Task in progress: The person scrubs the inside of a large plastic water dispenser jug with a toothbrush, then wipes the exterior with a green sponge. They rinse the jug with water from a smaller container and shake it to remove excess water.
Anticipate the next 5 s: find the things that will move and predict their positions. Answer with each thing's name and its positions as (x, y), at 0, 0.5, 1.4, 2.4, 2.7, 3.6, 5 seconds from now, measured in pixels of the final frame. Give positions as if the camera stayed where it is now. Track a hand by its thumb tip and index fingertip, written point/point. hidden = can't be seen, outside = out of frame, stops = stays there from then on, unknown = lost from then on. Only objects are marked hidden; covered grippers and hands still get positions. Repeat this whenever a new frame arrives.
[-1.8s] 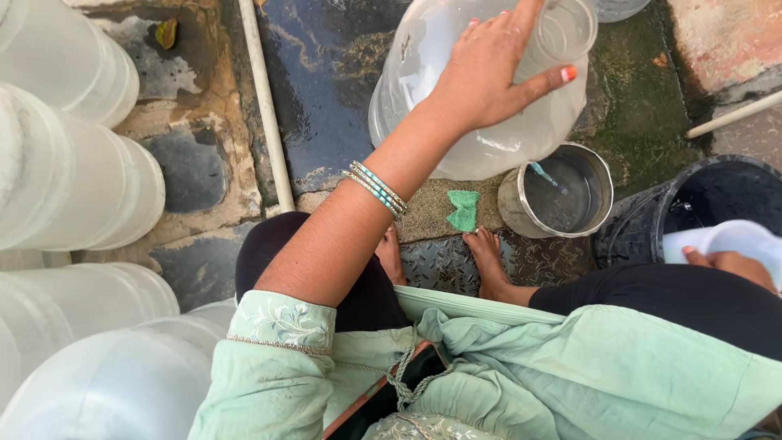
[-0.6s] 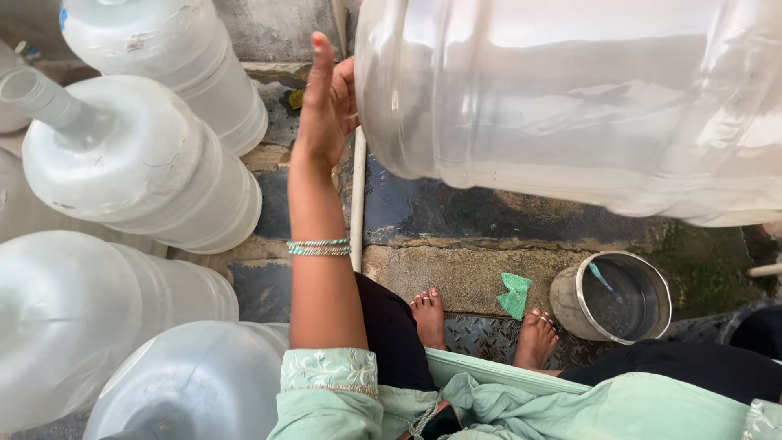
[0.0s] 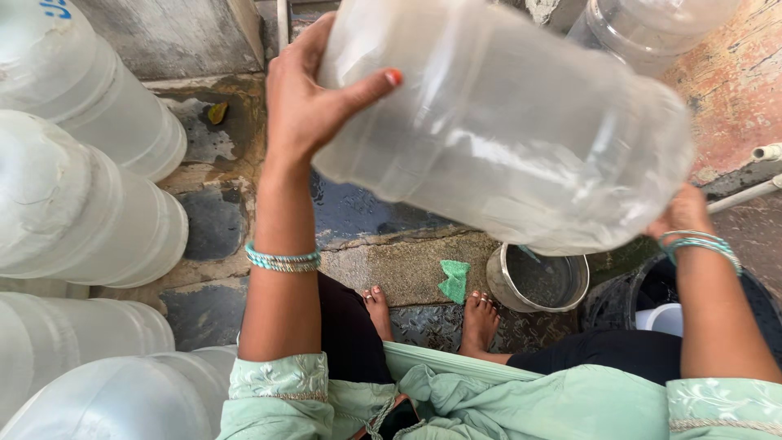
large clear plastic water jug: (501, 122) (520, 146) (506, 160) (506, 136) (518, 135) (508, 155) (493, 174)
left hand: (388, 86)/(347, 29) (420, 88)/(381, 66) (413, 100)/(387, 70) (367, 96)/(340, 76) (343, 87)/(330, 53) (387, 97)/(361, 95) (372, 109)/(338, 130)
right hand: (665, 158)/(638, 161) (681, 190)/(654, 196) (648, 189)/(631, 193) (695, 174)/(667, 166) (720, 159)/(684, 141) (676, 179)/(648, 185) (649, 189)/(632, 206)

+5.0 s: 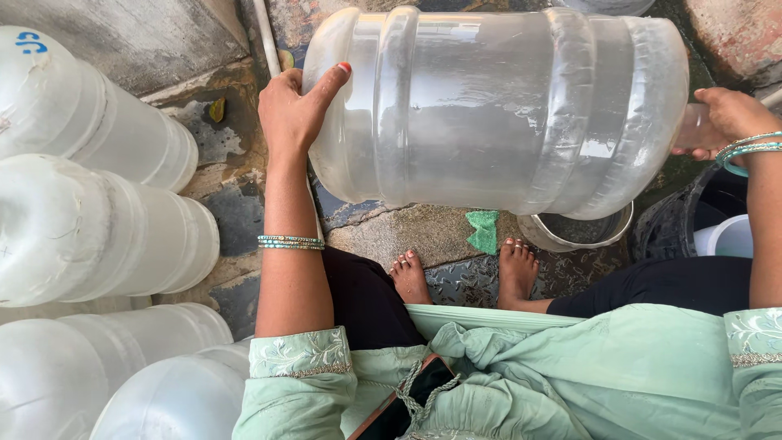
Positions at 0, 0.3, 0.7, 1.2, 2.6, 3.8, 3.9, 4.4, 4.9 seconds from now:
large clear plastic water jug: (499, 112) (507, 111) (504, 107) (519, 69) (505, 68) (508, 87) (506, 97) (497, 107) (496, 116)
left hand: (344, 71)/(317, 103) (351, 65)/(320, 103) (351, 64)/(320, 100) (293, 49)/(287, 40) (329, 49)/(302, 45) (345, 58)/(334, 70) (350, 62)/(335, 78) (348, 71)/(332, 92) (349, 72)/(333, 93)
right hand: (696, 87)/(676, 112) (705, 84)/(681, 106) (713, 78)/(690, 94) (780, 32)/(733, 33) (744, 53)/(710, 50) (727, 76)/(703, 86) (713, 88)/(691, 102) (699, 95)/(680, 115) (688, 106)/(672, 129)

